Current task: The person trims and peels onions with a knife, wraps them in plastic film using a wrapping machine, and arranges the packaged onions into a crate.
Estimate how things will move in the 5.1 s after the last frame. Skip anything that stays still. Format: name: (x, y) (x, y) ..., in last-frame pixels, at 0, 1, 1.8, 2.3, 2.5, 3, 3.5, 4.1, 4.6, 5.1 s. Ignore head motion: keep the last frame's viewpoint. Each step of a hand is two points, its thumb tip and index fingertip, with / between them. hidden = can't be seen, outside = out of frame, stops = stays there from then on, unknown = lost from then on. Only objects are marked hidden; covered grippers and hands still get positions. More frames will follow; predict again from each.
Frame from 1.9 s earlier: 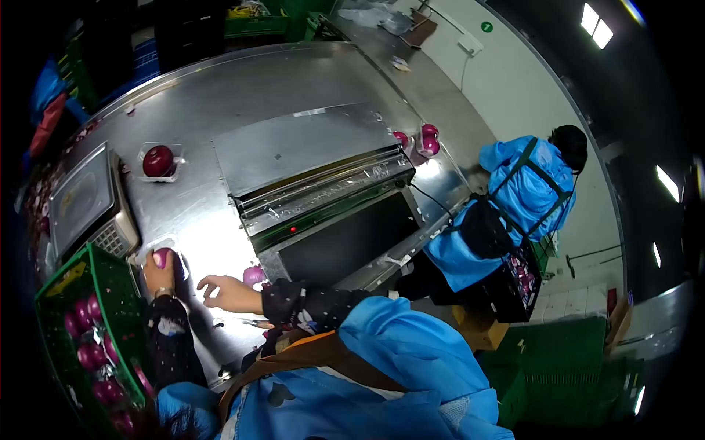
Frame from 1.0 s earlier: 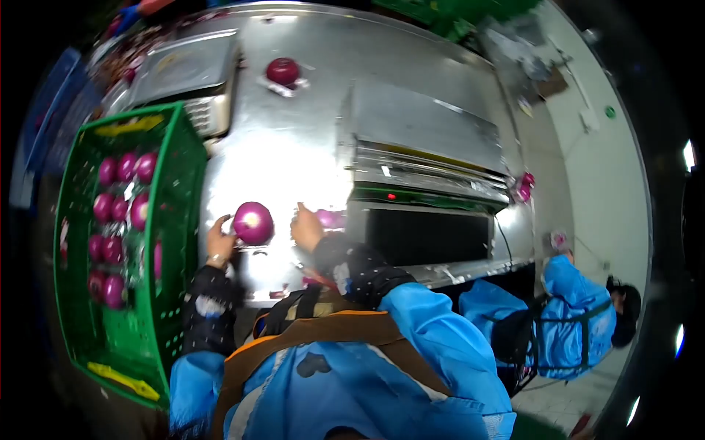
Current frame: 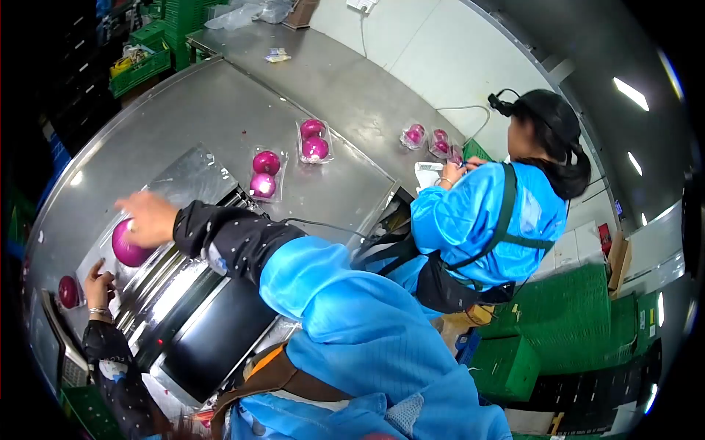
bright purple onion in clear tray: (132, 243) (132, 243) (132, 243) (132, 243) (132, 243) (139, 260) (216, 357) (221, 362) (229, 372) (271, 392)
sheet of clear plastic film: hidden (155, 317) (110, 312) (115, 360) (43, 273) (131, 263) (203, 365) (206, 377) (216, 378) (260, 401)
left hand: (106, 276)/(102, 257) (127, 356)/(122, 337) (49, 339)/(60, 330) unknown
right hand: (129, 242)/(122, 208) (203, 272)/(183, 281) (160, 257)/(156, 237) (186, 260)/(197, 263) (95, 128)/(94, 138) (130, 221)/(146, 232) (192, 335)/(212, 342) (239, 330)/(249, 343) (212, 341)/(230, 341) (217, 384)/(215, 378)

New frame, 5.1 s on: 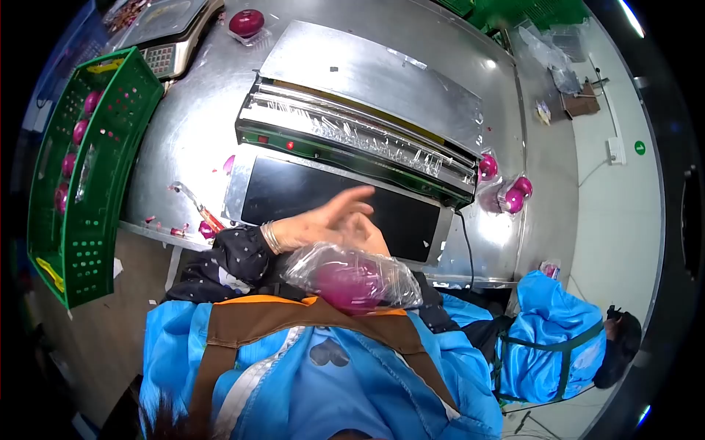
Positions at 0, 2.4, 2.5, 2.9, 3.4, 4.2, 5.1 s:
bright purple onion in clear tray: (349, 282) hidden hidden hidden hidden hidden (84, 217)
wrapped pack of two purple onions: (517, 195) hidden (498, 198) (496, 205) (408, 165) (187, 251) (70, 342)
wrapped pack of one pale and one dark onion: (487, 167) (487, 167) (487, 167) (487, 167) (488, 172) hidden (48, 224)

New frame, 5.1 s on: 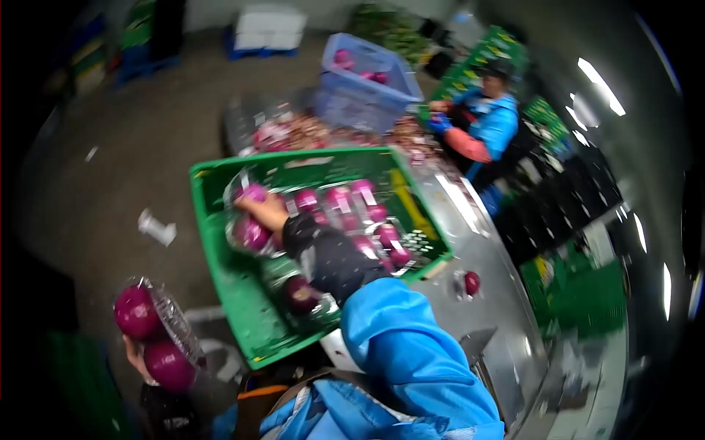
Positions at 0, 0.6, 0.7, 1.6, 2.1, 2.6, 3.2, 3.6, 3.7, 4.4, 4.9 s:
dark red onion in clear tray: (470, 283) (470, 283) (470, 283) (470, 283) (470, 283) (470, 283) (467, 285) (427, 336) (416, 345) (498, 361) (511, 387)
wrapped pack of two purple onions: (155, 338) (171, 319) (183, 301) (267, 303) stops
wrapped pack of one pale and one dark onion: (252, 216) (234, 231) stops
left hand: (122, 326)/(153, 301) (133, 313)/(155, 296) (141, 294)/(170, 279) (235, 265)/(202, 235) (229, 263)/(206, 234) (457, 338)/(462, 329) (460, 294)/(464, 294) (417, 356)/(423, 351) (410, 363)/(413, 359) (491, 352)/(501, 340) (506, 374)/(508, 368)
right hand: (241, 201)/(260, 191) (219, 232)/(244, 194) (219, 223)/(247, 192) (253, 306)/(273, 272) (335, 308)/(333, 285) (442, 416)/(443, 405) (462, 402)/(464, 395) (435, 353)/(449, 339) (419, 359)/(433, 342) (494, 372)/(514, 353) (512, 393)/(525, 383)

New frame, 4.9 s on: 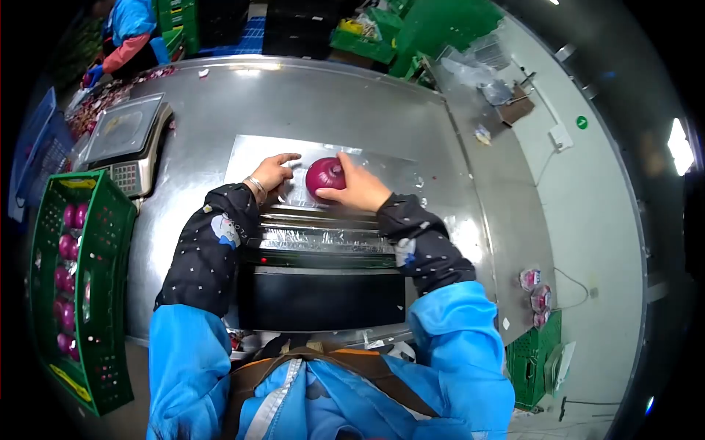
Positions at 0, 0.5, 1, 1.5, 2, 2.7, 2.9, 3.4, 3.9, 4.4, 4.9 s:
dark red onion in clear tray: (326, 179) (333, 180) (333, 180) (334, 177) (339, 231) (326, 317) (329, 329) (329, 362) (293, 371) (51, 295) (53, 219)
sheet of clear plastic film: hidden (324, 234) (354, 230) (330, 186) (333, 236) (316, 309) (316, 321) (325, 356) (289, 364) (62, 275) (60, 214)
left hand: (292, 175)/(298, 161) (248, 226)/(263, 214) (189, 207)/(212, 209) (300, 154)/(297, 162) (296, 189)/(293, 235) (258, 292)/(255, 304) (251, 303)/(250, 313) (313, 330)/(313, 316) (254, 353)/(278, 345) (32, 278)/(49, 257) (38, 228)/(54, 232)
right hand: (319, 193)/(340, 155) (386, 238)/(380, 232) (475, 234)/(468, 233) (358, 168)/(359, 175) (371, 201)/(355, 220) (375, 302)/(369, 314) (380, 306)/(381, 320) (328, 317)/(320, 330) (323, 338)/(298, 329) (77, 304)/(76, 281) (106, 303)/(108, 303)

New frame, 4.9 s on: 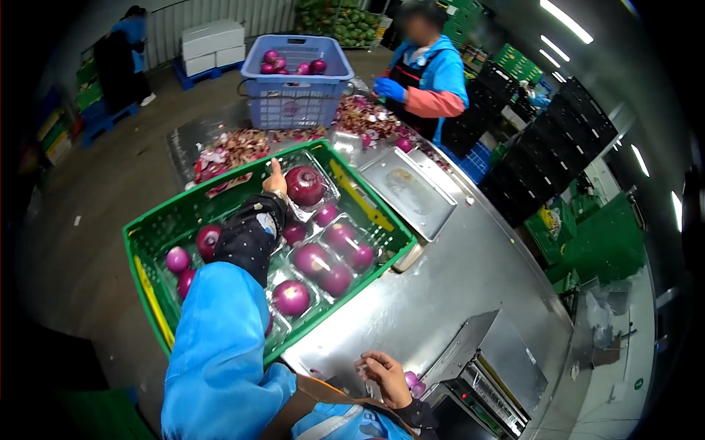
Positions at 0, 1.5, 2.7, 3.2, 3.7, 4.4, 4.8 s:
dark red onion in clear tray: (304, 185) (324, 194) stops
red-handled curved knife: hidden hidden (195, 171) (195, 171) (195, 171) (200, 165) (217, 160)
blue plastic basket: (295, 80) (295, 80) (295, 80) (295, 80) (295, 80) (286, 78) (284, 91)
right hand: (369, 362)/(363, 358) (303, 439)/(299, 437) (118, 348)/(120, 347) (126, 253)/(130, 251) (167, 194)/(174, 192) (190, 167)/(200, 169) (205, 157)/(212, 161)

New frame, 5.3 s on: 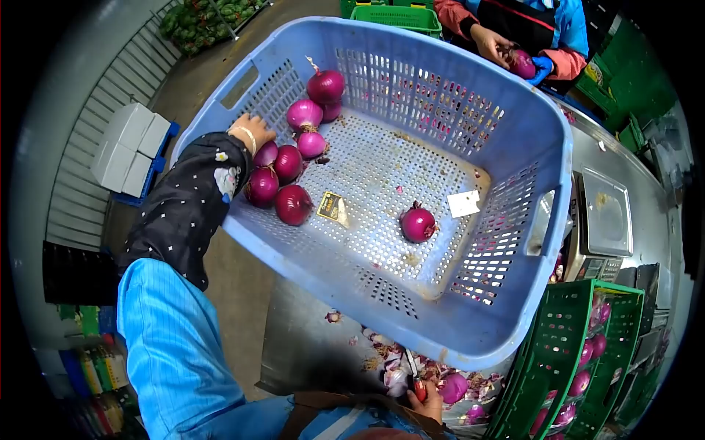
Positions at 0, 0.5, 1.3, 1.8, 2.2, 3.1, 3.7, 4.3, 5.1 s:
red-handled curved knife: (415, 376) (406, 384) (358, 423) (409, 409) (400, 435) (425, 423) (490, 374) (502, 391) (437, 421)
light purple onion: (263, 153) (272, 117) outside outside outside outside (485, 399) (496, 376) (494, 409)
red onion with dry stem: (260, 186) (260, 186) hidden hidden hidden hidden hidden (263, 197) outside
left hand: (250, 152)/(273, 133) (289, 155)/(266, 101) outside/(344, 427) outside/(352, 436) outside/(362, 432) outside/(390, 417) (302, 238)/(311, 209) (269, 189)/(279, 163) outside/(351, 409)
right hand: (408, 391)/(418, 385) (402, 405)/(412, 398) (379, 435)/(373, 429) (396, 423)/(393, 415) outside/(362, 439) outside/(410, 419) (477, 393)/(502, 380) (495, 386)/(512, 378) (433, 424)/(434, 419)

